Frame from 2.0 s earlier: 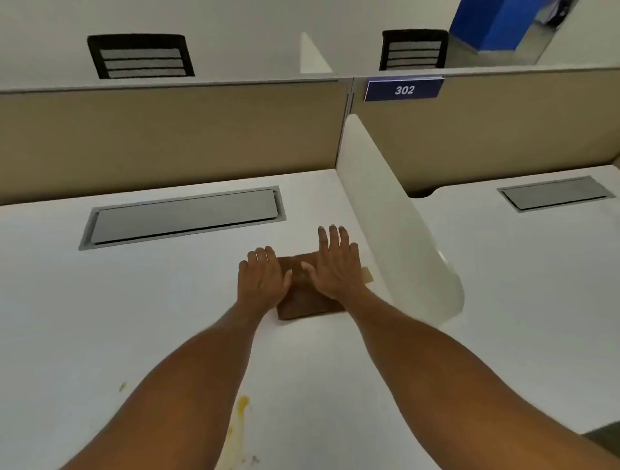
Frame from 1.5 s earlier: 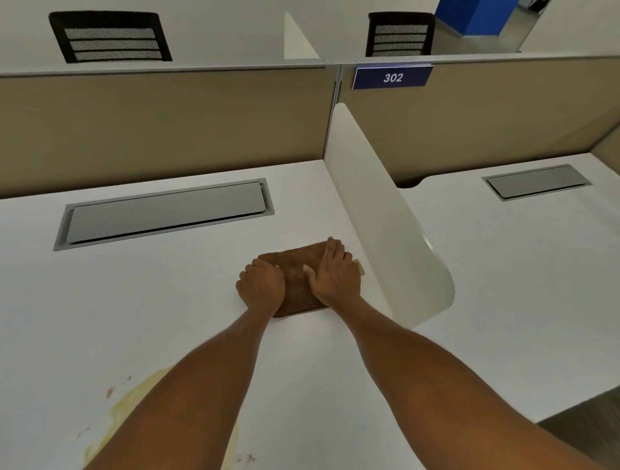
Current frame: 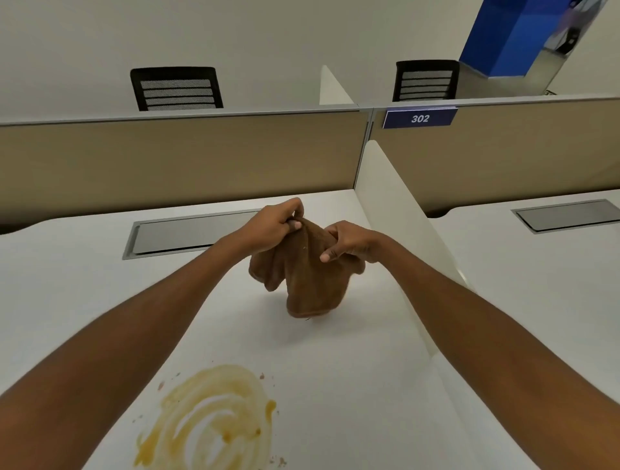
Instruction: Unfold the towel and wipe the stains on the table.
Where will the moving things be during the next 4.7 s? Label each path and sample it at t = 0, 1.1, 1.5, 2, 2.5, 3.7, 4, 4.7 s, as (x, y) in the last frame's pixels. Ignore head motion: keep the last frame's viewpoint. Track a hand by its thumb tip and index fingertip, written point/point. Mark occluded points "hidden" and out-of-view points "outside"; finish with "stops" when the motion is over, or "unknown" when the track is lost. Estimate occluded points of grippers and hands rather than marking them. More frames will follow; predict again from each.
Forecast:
brown towel: (308, 267) (261, 337) (241, 389) (242, 364) (243, 362) (190, 416) (184, 440) outside
left hand: (297, 221)/(297, 221) (227, 322)/(189, 318) (207, 344)/(183, 338) (169, 340)/(163, 320) (116, 403)/(100, 385) (84, 420)/(88, 387) (87, 421)/(90, 388) (89, 449)/(86, 416)
right hand: (317, 263)/(320, 253) (321, 295)/(329, 292) (290, 338)/(307, 328) (226, 331)/(243, 304) (194, 353)/(210, 322) (111, 459)/(115, 417) outside/(112, 443) outside

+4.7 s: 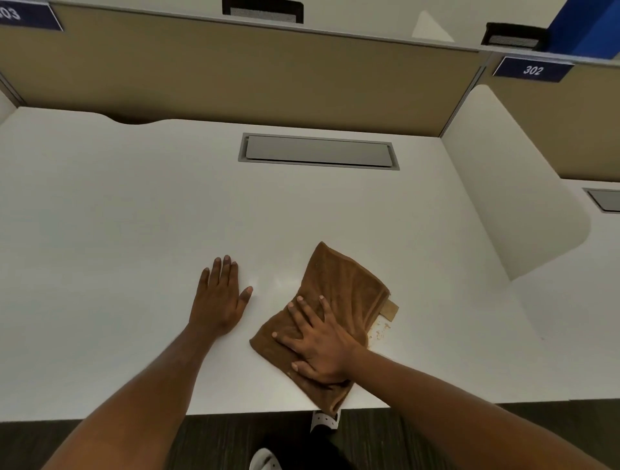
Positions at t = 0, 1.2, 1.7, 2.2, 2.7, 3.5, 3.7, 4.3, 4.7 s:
brown towel: (326, 322) (396, 318) (409, 288) (398, 260) (350, 275) (353, 302) (344, 310) (304, 329) (311, 336)
left hand: (248, 283)/(230, 268) (254, 297)/(235, 281) (251, 295)/(231, 275) (249, 297)/(230, 278) (247, 295)/(229, 277) stops
right hand: (290, 358)/(276, 327) (355, 350)/(374, 306) (376, 295)/(394, 270) (360, 262)/(364, 246) (307, 297)/(303, 276) (323, 326)/(312, 313) (306, 323)/(297, 311) (251, 367)/(249, 341) (284, 391)/(274, 368)

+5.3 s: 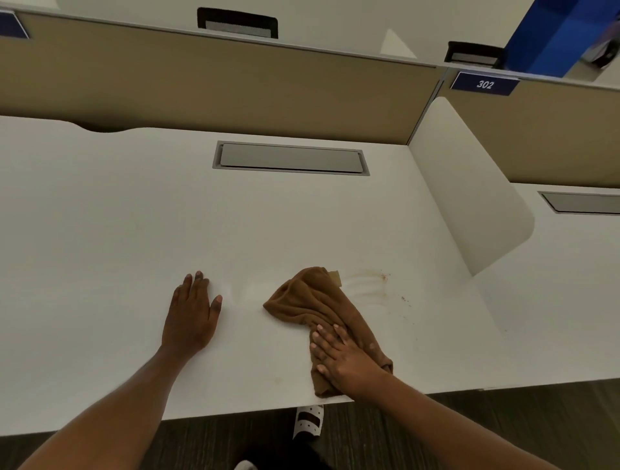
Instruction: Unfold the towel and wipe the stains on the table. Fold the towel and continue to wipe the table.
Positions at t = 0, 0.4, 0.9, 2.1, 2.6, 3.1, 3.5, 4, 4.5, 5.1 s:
brown towel: (327, 324) (352, 309) (540, 272) (405, 304) (412, 290) (425, 318) (385, 312) (382, 298) (375, 297) (344, 310)
left hand: (215, 297)/(202, 281) (217, 297)/(204, 283) (222, 299)/(204, 285) (360, 271)/(346, 265) (369, 269)/(359, 268) (383, 280)/(359, 273) (342, 275)/(333, 270) (295, 281)/(275, 264) (270, 289)/(254, 271) (269, 289)/(258, 280)
right hand: (320, 370)/(314, 348) (396, 278)/(376, 293) (578, 221)/(546, 235) (420, 282)/(418, 275) (439, 268)/(448, 257) (471, 286)/(476, 273) (403, 263)/(407, 261) (354, 264)/(388, 254) (339, 275)/(366, 260) (303, 301)/(326, 277)

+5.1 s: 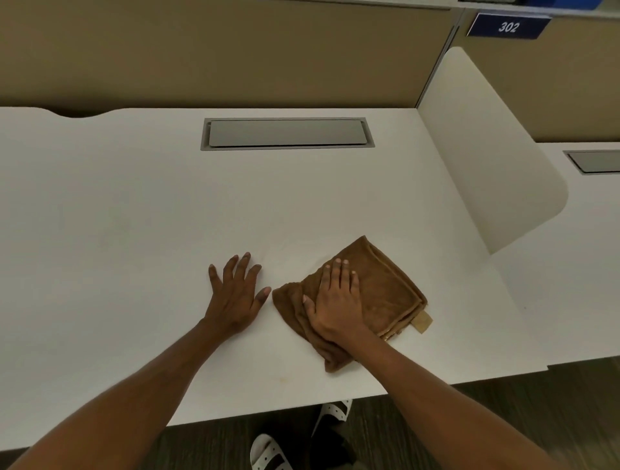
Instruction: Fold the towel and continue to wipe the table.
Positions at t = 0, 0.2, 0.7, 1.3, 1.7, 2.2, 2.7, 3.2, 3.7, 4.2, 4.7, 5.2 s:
brown towel: (351, 301) (356, 301) (346, 304) (308, 347) (312, 347) (366, 313) (380, 255) (314, 307) (312, 352) (395, 301) (390, 257) (344, 317)
left hand: (268, 285)/(257, 272) (291, 292)/(279, 287) (298, 293)/(271, 298) (243, 316)/(220, 318) (231, 306)/(220, 290) (230, 304)/(218, 287) (231, 304)/(214, 285) (220, 299)/(210, 279) (227, 302)/(213, 285) stops
right hand: (305, 294)/(330, 265) (307, 293)/(330, 265) (342, 269)/(353, 242) (295, 315)/(316, 285) (253, 353)/(266, 316) (345, 290)/(366, 274) (341, 233)/(361, 220) (257, 308)/(268, 278) (265, 363)/(282, 326) (369, 286)/(391, 275) (346, 246)/(364, 229) (294, 310)/(315, 283)

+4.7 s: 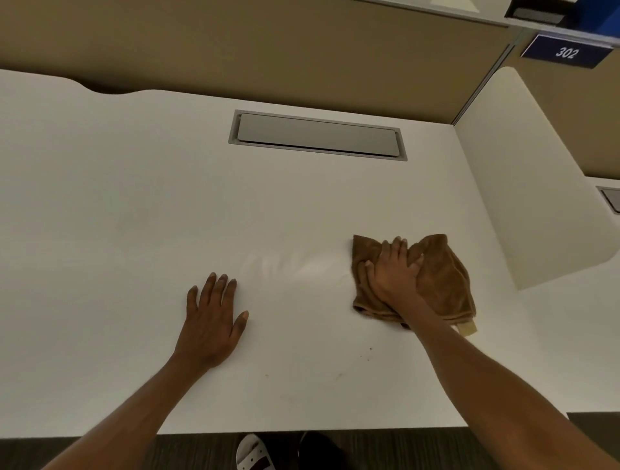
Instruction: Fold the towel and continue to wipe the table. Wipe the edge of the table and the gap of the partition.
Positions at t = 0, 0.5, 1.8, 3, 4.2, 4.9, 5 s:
brown towel: (414, 281) (360, 339) (387, 380) (397, 376) (390, 433) outside outside
left hand: (244, 307)/(229, 287) (243, 307)/(231, 287) (243, 311)/(233, 291) (314, 330)/(302, 297) (379, 417)/(383, 411) outside outside
right hand: (369, 263)/(389, 247) (309, 325)/(333, 299) (355, 347)/(390, 330) (342, 366)/(371, 333) (436, 426)/(433, 412) outside outside

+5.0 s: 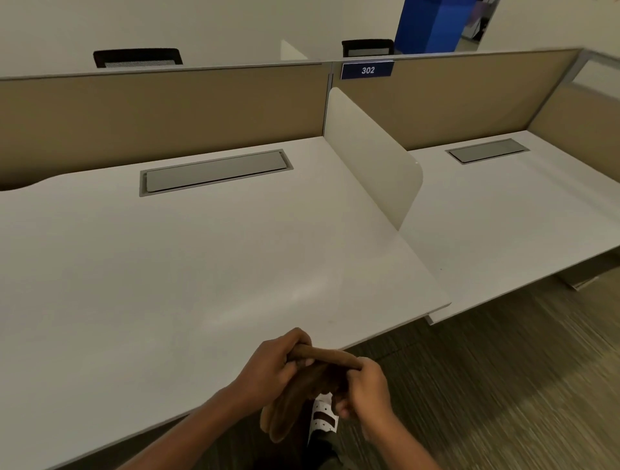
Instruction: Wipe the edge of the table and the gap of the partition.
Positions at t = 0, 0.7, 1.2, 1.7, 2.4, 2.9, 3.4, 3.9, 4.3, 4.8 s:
brown towel: (308, 382) (325, 325) (318, 341) (313, 355) (308, 341) (310, 343) (295, 363) (294, 394) (284, 401) (265, 370)
left hand: (309, 355)/(313, 352) (271, 303)/(269, 307) (269, 332)/(267, 334) (254, 357)/(264, 353) (265, 325)/(268, 322) (251, 330)/(253, 333) (255, 342)/(263, 342) (248, 374)/(267, 370) (239, 383)/(257, 376) (256, 332)/(260, 329)
right hand: (355, 373)/(341, 371) (311, 311)/(322, 301) (311, 347)/(324, 343) (301, 369)/(343, 360) (323, 319)/(345, 308) (308, 329)/(315, 313) (322, 367)/(331, 356) (332, 393)/(340, 382) (323, 397)/(329, 392) (312, 359)/(324, 360)

